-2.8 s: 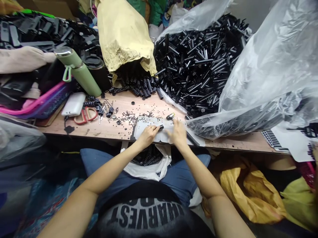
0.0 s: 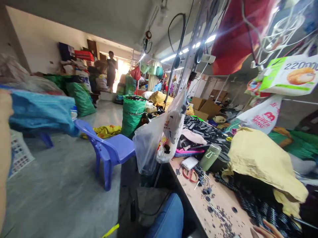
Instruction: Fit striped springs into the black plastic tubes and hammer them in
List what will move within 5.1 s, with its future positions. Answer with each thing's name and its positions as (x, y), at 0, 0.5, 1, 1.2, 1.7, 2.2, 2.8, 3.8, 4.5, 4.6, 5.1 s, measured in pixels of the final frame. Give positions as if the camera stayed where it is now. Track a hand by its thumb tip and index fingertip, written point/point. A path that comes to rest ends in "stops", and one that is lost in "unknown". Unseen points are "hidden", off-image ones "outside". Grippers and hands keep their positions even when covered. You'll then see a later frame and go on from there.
striped spring: hidden hidden hidden hidden hidden hidden hidden (252, 237) outside outside outside

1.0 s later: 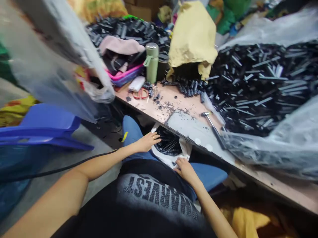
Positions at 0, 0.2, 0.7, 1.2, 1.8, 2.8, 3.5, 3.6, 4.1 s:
striped spring: hidden hidden hidden hidden hidden (186, 103) (188, 118) (188, 118) (187, 123)
black plastic tube: hidden hidden hidden hidden hidden (198, 103) (201, 125) (201, 129) (193, 125)
left hand: (152, 145)/(159, 142) (151, 150)/(155, 151) (157, 152)/(156, 154) (167, 157)/(169, 155) (176, 82)/(176, 82) (194, 106)/(191, 107) (194, 120)/(194, 116) (193, 117)/(193, 116) (194, 114)/(195, 117)
right hand: (175, 168)/(174, 164) (179, 166)/(179, 165) (167, 149)/(167, 141) (170, 144)/(170, 139) (177, 157)/(174, 149) (198, 114)/(203, 114) (193, 125)/(204, 118) (193, 132)/(205, 121) (186, 135)/(200, 113)

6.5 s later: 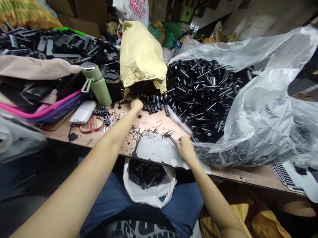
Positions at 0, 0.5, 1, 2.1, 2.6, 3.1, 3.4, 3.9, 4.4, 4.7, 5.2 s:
small hammer with black handle: (176, 143) (183, 152) (183, 152) (183, 152) (184, 152) (185, 153) (186, 153) (171, 161) (182, 149) (178, 145) (180, 150)
striped spring: hidden (145, 117) (153, 138) (155, 150) (166, 138) (164, 147) (160, 146) (154, 149) (161, 174) hidden hidden
black plastic tube: hidden (179, 105) (160, 142) (156, 150) (167, 137) (166, 146) (163, 146) (154, 149) (161, 174) hidden hidden
left hand: (142, 101)/(139, 99) (148, 110)/(150, 109) (164, 138)/(159, 137) (161, 137)/(163, 141) (163, 146)/(165, 141) (159, 149)/(164, 148) (155, 148)/(163, 145) (166, 160)/(165, 146) (162, 137)/(161, 131) (147, 103)/(143, 101) (151, 112)/(153, 110)
right hand: (176, 138)/(178, 139) (178, 104)/(177, 105) (159, 151)/(163, 132) (152, 164)/(159, 137) (162, 148)/(166, 131) unknown

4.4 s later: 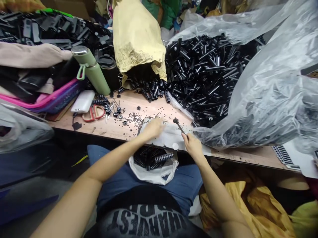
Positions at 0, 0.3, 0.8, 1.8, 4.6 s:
striped spring: hidden hidden (150, 106) (154, 130) hidden
black plastic tube: hidden hidden (176, 86) (165, 131) hidden
left hand: (164, 123)/(163, 117) (147, 91)/(143, 89) (152, 99)/(154, 97) (156, 122)/(160, 120) (142, 159)/(145, 153)
right hand: (182, 135)/(184, 139) (178, 127)/(181, 128) (177, 90)/(174, 91) (159, 140)/(168, 118) unknown

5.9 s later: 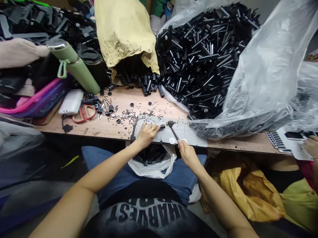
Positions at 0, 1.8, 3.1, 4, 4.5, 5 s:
small hammer with black handle: (176, 138) (182, 128) stops
black plastic tube: hidden hidden (156, 124) (153, 130) (156, 131) (161, 128)
left hand: (156, 132)/(161, 126) (113, 89)/(113, 89) (154, 123)/(156, 122) (153, 116)/(155, 120) (159, 117)/(160, 122) (158, 131)/(162, 126)
right hand: (178, 141)/(177, 148) (140, 123)/(136, 128) (162, 114)/(155, 118) (149, 145)/(153, 116) (152, 142)/(156, 118) (177, 128)/(181, 125)

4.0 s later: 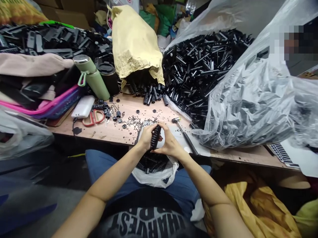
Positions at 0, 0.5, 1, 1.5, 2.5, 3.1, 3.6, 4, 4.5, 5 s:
small hammer with black handle: (185, 136) (185, 136) (184, 134) (181, 145) (179, 131) (182, 133) (185, 135) (188, 138) stops
striped spring: (155, 137) (158, 138) (162, 135) (161, 135) (158, 172) stops
black plastic tube: (157, 137) (159, 138) (163, 135) (163, 135) (158, 172) stops
striped spring: hidden hidden hidden hidden hidden (137, 108) (155, 123) (156, 133) (157, 136) (164, 132)
black plastic tube: hidden hidden hidden hidden hidden (150, 109) (160, 130) (164, 134) (160, 137) (165, 132)
left hand: (159, 123)/(159, 127) (164, 124)/(164, 130) (161, 138)/(166, 134) (164, 142)/(166, 133) (149, 96)/(148, 92) (143, 105)/(142, 103) (163, 126)/(157, 127) (161, 122)/(162, 121) (163, 124)/(162, 128) (161, 136)/(165, 131)
right hand: (153, 151)/(159, 123) (156, 148)/(161, 125) (179, 136)/(184, 133) (184, 151)/(183, 156) (180, 127)/(182, 127) (152, 109)/(149, 109) (159, 138)/(159, 114) (157, 148)/(168, 118) (155, 149)/(162, 123) (167, 138)/(172, 127)

